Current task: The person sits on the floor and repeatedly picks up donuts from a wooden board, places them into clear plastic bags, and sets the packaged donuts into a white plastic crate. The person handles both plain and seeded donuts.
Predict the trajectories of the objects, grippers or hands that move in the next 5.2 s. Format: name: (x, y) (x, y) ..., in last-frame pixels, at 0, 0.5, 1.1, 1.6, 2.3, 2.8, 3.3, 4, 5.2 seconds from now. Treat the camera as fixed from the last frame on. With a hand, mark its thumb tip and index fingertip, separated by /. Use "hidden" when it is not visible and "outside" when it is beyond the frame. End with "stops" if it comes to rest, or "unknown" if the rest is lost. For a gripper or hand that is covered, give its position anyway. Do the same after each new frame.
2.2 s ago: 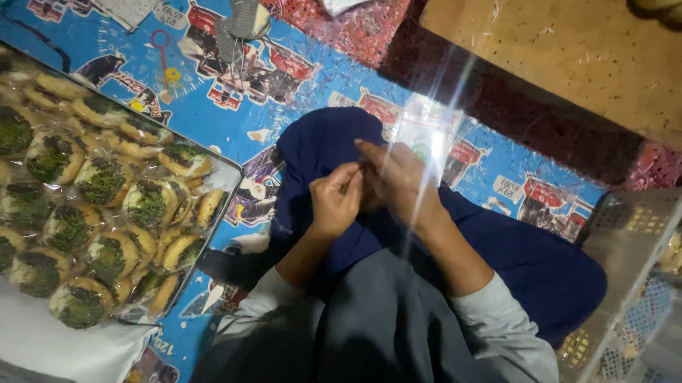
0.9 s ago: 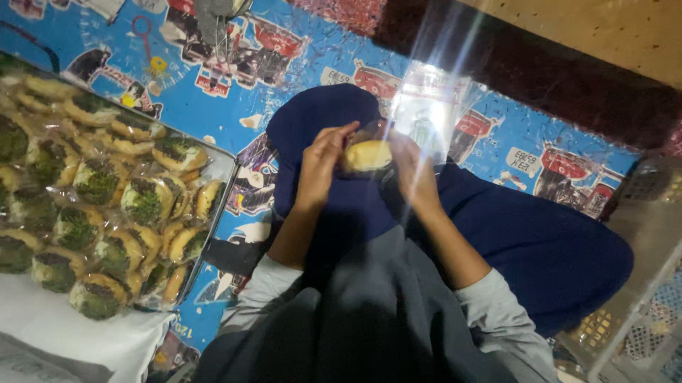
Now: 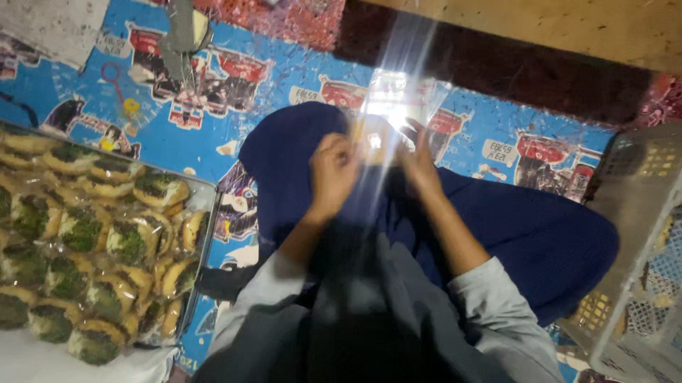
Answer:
donut in clear bag: (375, 143) (428, 145) (462, 133) stops
chocolate and cheese donut: hidden hidden hidden outside outside outside outside (375, 79) (335, 185)
clear plastic bag with green print: hidden (393, 112) (390, 103) (431, 81) outside outside outside (371, 73) (331, 178)
left hand: (358, 147)/(353, 146) (397, 116)/(399, 110) (371, 91)/(370, 87) (418, 47)/(411, 33) outside outside (431, 14)/outside (389, 144)/(395, 109) (320, 159)/(326, 153)
right hand: (403, 140)/(411, 126) (441, 105)/(462, 91) (547, 30)/(518, 41) (494, 86)/(490, 79) outside (544, 4)/outside (456, 48)/outside (391, 111)/(396, 61) (343, 176)/(326, 151)

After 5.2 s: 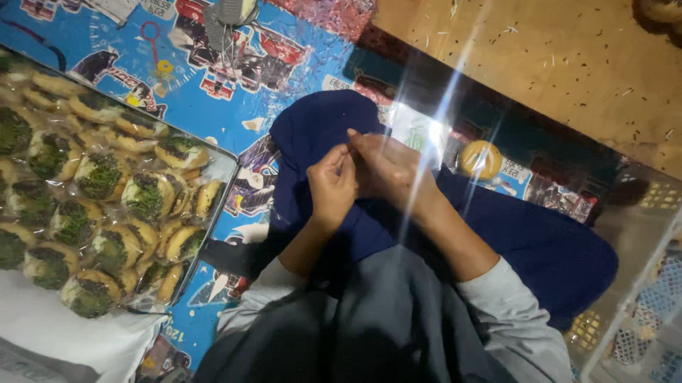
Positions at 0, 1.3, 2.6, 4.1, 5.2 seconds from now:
chocolate and cheese donut: (364, 176) (359, 161) (497, 151) stops
clear plastic bag with green print: (360, 170) (359, 161) (497, 151) stops
clear plastic bag with green print: hidden hidden (436, 118) (436, 128) (454, 135)
left hand: (351, 153)/(356, 148) (333, 163)/(331, 171) (443, 107)/(435, 84) (433, 99)/(430, 97) (460, 105)/(457, 102)
right hand: (372, 170)/(364, 142) (387, 161)/(385, 166) (463, 104)/(460, 104) (469, 128)/(479, 114) (484, 120)/(494, 102)

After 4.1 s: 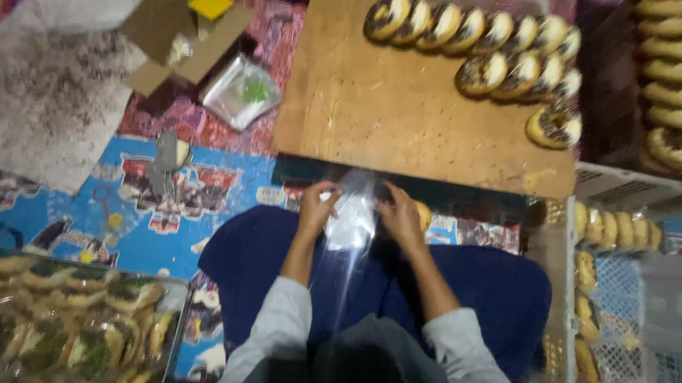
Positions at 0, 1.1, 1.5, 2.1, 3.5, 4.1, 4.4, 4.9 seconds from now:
chocolate and cheese donut: (554, 127) (554, 127) (554, 127) (554, 127) (469, 159) (374, 192) (292, 269) (285, 274)
clear plastic bag with green print: (353, 213) (360, 217) (382, 211) (441, 197) (456, 153) (372, 195) (300, 262) (293, 271)
left hand: (342, 192)/(340, 191) (356, 193)/(354, 192) (390, 187)/(389, 184) (441, 179)/(444, 173) (429, 142)/(451, 129) (384, 235)/(379, 212) (282, 248)/(292, 244) (278, 265)/(281, 259)
right hand: (378, 206)/(381, 193) (375, 201)/(377, 186) (403, 193)/(401, 186) (461, 195)/(462, 179) (452, 183)/(489, 159) (385, 208)/(390, 179) (317, 251)/(322, 246) (301, 251)/(294, 236)

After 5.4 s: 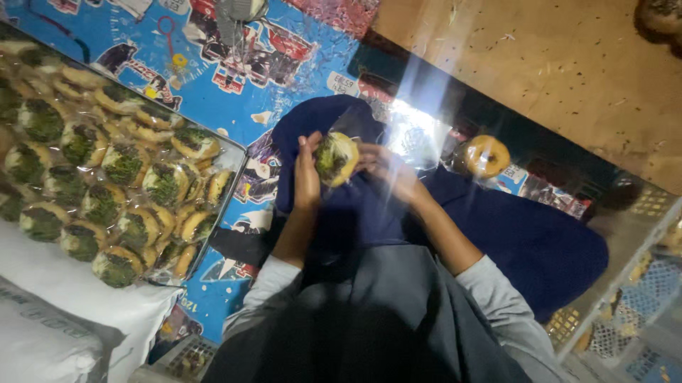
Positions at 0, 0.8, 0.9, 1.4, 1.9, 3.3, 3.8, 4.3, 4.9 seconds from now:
donut in clear bag: hidden hidden hidden hidden hidden outside (647, 355) (630, 339) (630, 339)
chocolate and cheese donut: (486, 156) (486, 156) (486, 156) (486, 156) hidden (680, 357) (645, 344) (610, 331) (610, 331)
chocolate and cheese donut: (337, 159) (358, 127) (355, 124) (443, 162) (475, 156) (658, 349) (625, 336) (591, 323) (591, 323)
clear plastic bag with green print: (486, 156) (486, 156) (486, 156) (486, 156) hidden (680, 357) (645, 344) (610, 331) (610, 331)
clear plastic bag with green print: (339, 154) (356, 129) (352, 126) (443, 162) (475, 156) (659, 349) (625, 336) (591, 323) (591, 323)
clear plastic bag with green print: hidden hidden hidden hidden hidden hidden hidden (414, 146) (420, 132)
left hand: (309, 135)/(315, 124) (314, 127)/(322, 135) (307, 136)/(312, 147) (421, 159)/(415, 158) (470, 156)/(451, 150) (530, 236)/(532, 221) (439, 196)/(432, 183) (429, 96)/(432, 84) (426, 97)/(417, 95)
right hand: (367, 163)/(360, 143) (390, 112)/(383, 118) (390, 129)/(390, 133) (454, 159)/(453, 157) (490, 147)/(496, 156) (663, 358)/outside (586, 313)/(587, 316) (564, 204)/(573, 195) (480, 117)/(473, 129)

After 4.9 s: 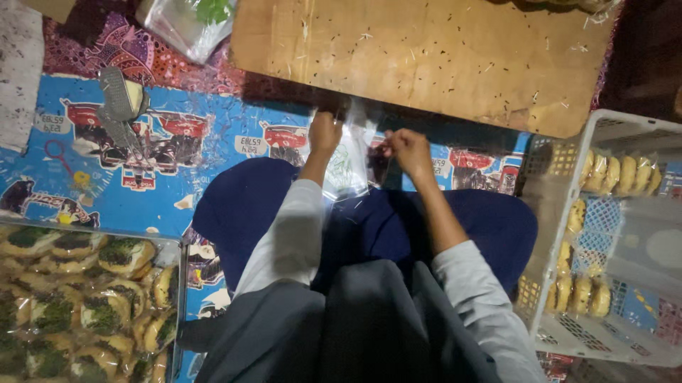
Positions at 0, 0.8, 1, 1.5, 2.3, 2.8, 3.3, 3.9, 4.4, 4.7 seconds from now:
chocolate and cheese donut: hidden hidden outside outside (352, 63) (351, 94) (270, 239) (255, 234) (285, 218) (278, 231)
clear plastic bag with green print: (347, 154) (365, 156) (411, 119) (351, 52) (343, 53) (339, 105) (265, 239) (247, 232) (281, 220) (277, 232)
left hand: (341, 118)/(333, 119) (370, 129)/(367, 122) (396, 156)/(386, 126) (321, 36)/(335, 33) (319, 60)/(347, 35) (370, 181)/(368, 157) (246, 215)/(251, 207) (235, 234)/(234, 220) (252, 210)/(263, 210) (251, 237)/(257, 247)
right hand: (392, 127)/(391, 138) (394, 155)/(389, 136) (395, 137)/(412, 98) (481, 2)/outside (348, 94)/(379, 48) (360, 127)/(382, 82) (270, 233)/(273, 228) (313, 212)/(305, 184) (303, 202)/(301, 189) (304, 205)/(310, 207)

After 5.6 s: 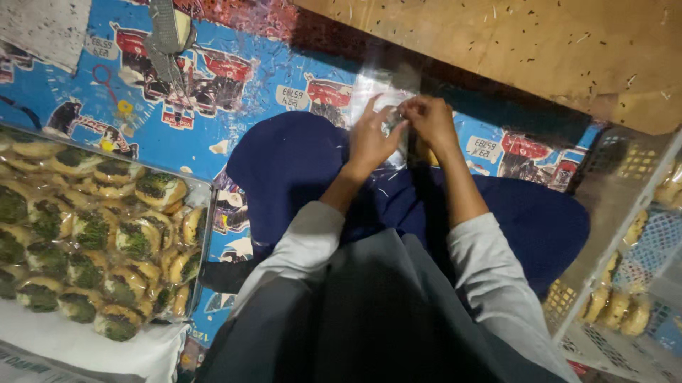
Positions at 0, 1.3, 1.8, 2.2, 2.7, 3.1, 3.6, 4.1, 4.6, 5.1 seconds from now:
chocolate and cheese donut: outside outside outside outside (481, 16) (494, 10) (433, 47) (308, 203) (306, 204) (315, 187)
clear plastic bag with green print: (386, 115) (472, 47) outside outside outside outside (426, 45) (311, 195) (302, 200) (314, 185)
left hand: (397, 122)/(392, 102) (457, 15)/outside outside outside outside (501, 98)/(450, 43) (449, 150)/(452, 118) (291, 176)/(299, 172) (289, 185)/(292, 176) (251, 187)/(259, 168)
right hand: (403, 114)/(405, 109) (464, 90)/(470, 50) (524, 10)/outside outside (470, 64)/outside (474, 51)/outside (454, 83)/(485, 31) (328, 180)/(326, 168) (293, 179)/(281, 161) (332, 186)/(334, 163)

